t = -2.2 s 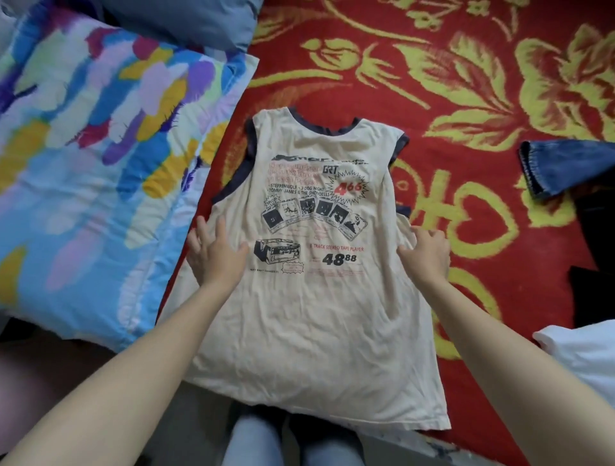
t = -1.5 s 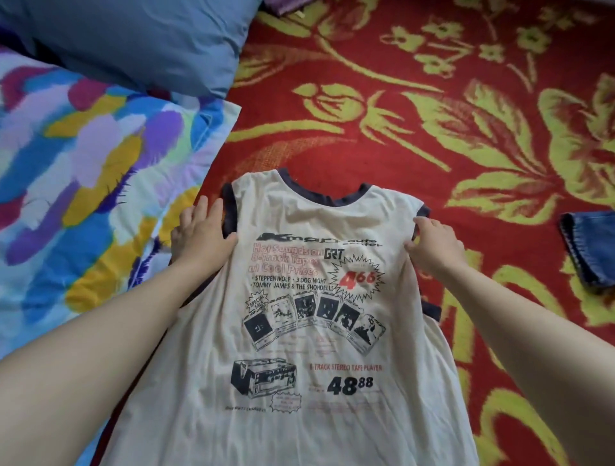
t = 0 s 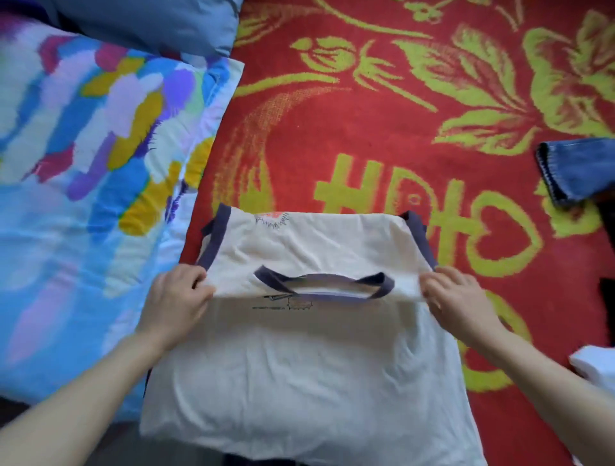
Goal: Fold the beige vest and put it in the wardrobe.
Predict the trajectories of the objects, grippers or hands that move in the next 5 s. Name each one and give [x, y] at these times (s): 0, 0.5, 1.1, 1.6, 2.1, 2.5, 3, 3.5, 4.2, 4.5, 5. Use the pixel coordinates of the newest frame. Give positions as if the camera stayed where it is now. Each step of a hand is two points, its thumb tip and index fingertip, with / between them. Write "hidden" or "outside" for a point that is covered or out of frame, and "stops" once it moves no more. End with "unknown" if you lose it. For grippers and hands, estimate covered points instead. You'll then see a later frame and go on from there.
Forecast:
beige sleeveless vest: [312, 331] [317, 336] [319, 317] [316, 319] [322, 292] [317, 322] [313, 320] [313, 320] [298, 320] [258, 304] [248, 308]
left hand: [204, 296]/[204, 297] [298, 277]/[294, 245] [258, 229]/[252, 195] [232, 213]/[228, 210] [225, 192]/[222, 195] [196, 322]/[192, 327] [269, 375]/[268, 332] [250, 362]/[236, 326] [257, 362]/[242, 324] [175, 347]/[154, 320] [238, 388]/[228, 336]
right hand: [435, 310]/[425, 289] [357, 280]/[350, 251] [391, 236]/[390, 204] [424, 223]/[434, 225] [459, 229]/[463, 230] [459, 348]/[456, 350] [375, 390]/[382, 349] [423, 355]/[437, 340] [404, 341]/[409, 328] [183, 368]/[188, 316] [287, 368]/[298, 328]

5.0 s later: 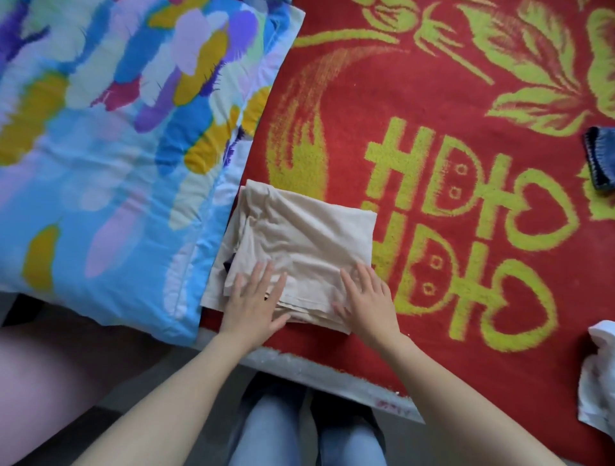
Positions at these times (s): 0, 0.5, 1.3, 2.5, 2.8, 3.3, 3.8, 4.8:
beige sleeveless vest: [296, 255] [296, 255] [237, 333] hidden hidden hidden hidden hidden
left hand: [285, 324]/[277, 278] [246, 299]/[271, 288] [41, 410]/[108, 344] unknown
right hand: [333, 310]/[344, 276] [358, 323]/[334, 298] [310, 264]/[306, 269] unknown

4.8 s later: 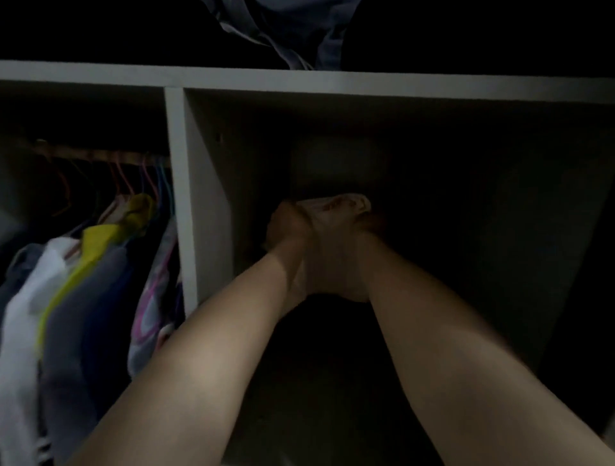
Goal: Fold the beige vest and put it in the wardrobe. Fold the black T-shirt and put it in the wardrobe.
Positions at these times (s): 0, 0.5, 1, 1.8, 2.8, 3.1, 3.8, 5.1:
beige sleeveless vest: [325, 245] [331, 285] [336, 319] [304, 326] hidden hidden hidden hidden

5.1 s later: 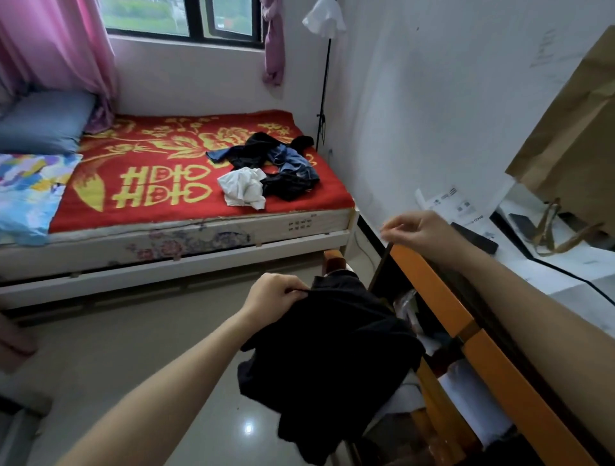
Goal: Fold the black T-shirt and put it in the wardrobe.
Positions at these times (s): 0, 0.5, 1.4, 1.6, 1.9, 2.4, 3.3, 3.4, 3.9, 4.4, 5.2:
black T-shirt: [332, 360] [305, 287] [23, 202] outside [9, 172] [28, 142] [81, 114] [82, 117] [62, 104] [64, 109] [80, 109]
left hand: [303, 291]/[307, 287] [210, 158]/[217, 152] outside outside outside [14, 86]/outside outside outside [18, 49]/[20, 49] [28, 33]/[30, 29] [44, 100]/[36, 79]
right hand: [376, 236]/[373, 230] [332, 212]/[340, 215] [17, 121]/[20, 121] outside outside [58, 87]/[78, 87] [138, 103]/[133, 101] [140, 102]/[136, 100] [116, 99]/[118, 87] [88, 126]/[87, 122] [77, 78]/[79, 75]

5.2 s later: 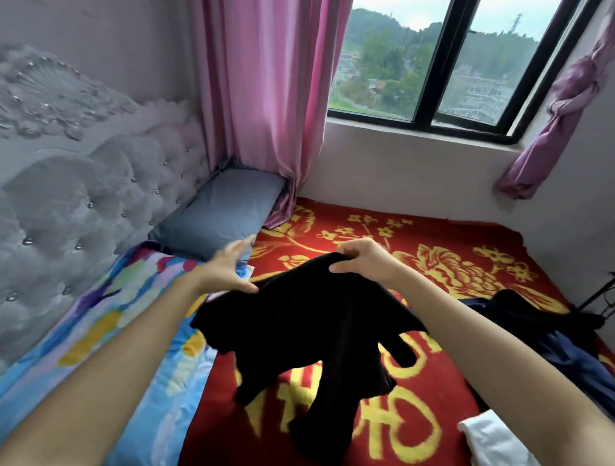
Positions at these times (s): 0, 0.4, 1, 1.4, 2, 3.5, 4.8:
black T-shirt: [312, 331] [333, 376] [308, 368] [294, 375] [285, 327] [285, 373] [273, 364]
left hand: [253, 290]/[254, 238] [326, 312]/[327, 314] [260, 337]/[264, 298] [292, 312]/[294, 310] [256, 239]/[261, 232] [276, 302]/[268, 293] [199, 357]/[208, 344]
right hand: [329, 268]/[339, 268] [343, 313]/[343, 310] [335, 303]/[339, 307] [316, 285]/[312, 271] [316, 328]/[317, 329] [329, 331]/[339, 329] [370, 289]/[361, 266]

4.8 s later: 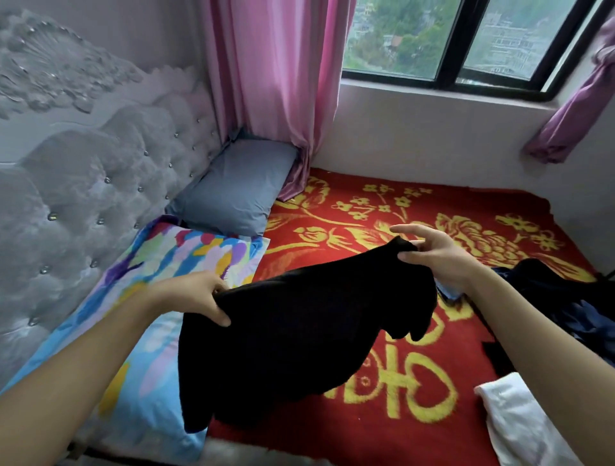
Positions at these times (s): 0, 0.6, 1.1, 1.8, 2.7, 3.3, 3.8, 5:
black T-shirt: [298, 331] [316, 303] [311, 290] [343, 258] [331, 269] [316, 256] [309, 254] [319, 315]
left hand: [226, 325]/[234, 313] [235, 210]/[239, 200] [242, 219]/[240, 210] [285, 173]/[276, 155] [346, 178]/[354, 188] [322, 126]/[321, 132] [216, 96]/[220, 101] [191, 127]/[177, 134]
right hand: [395, 259]/[386, 235] [429, 286]/[411, 274] [427, 235]/[422, 231] [418, 198]/[423, 193] [375, 249]/[372, 227] [320, 305]/[356, 267] [400, 232]/[396, 232] [487, 238]/[464, 220]

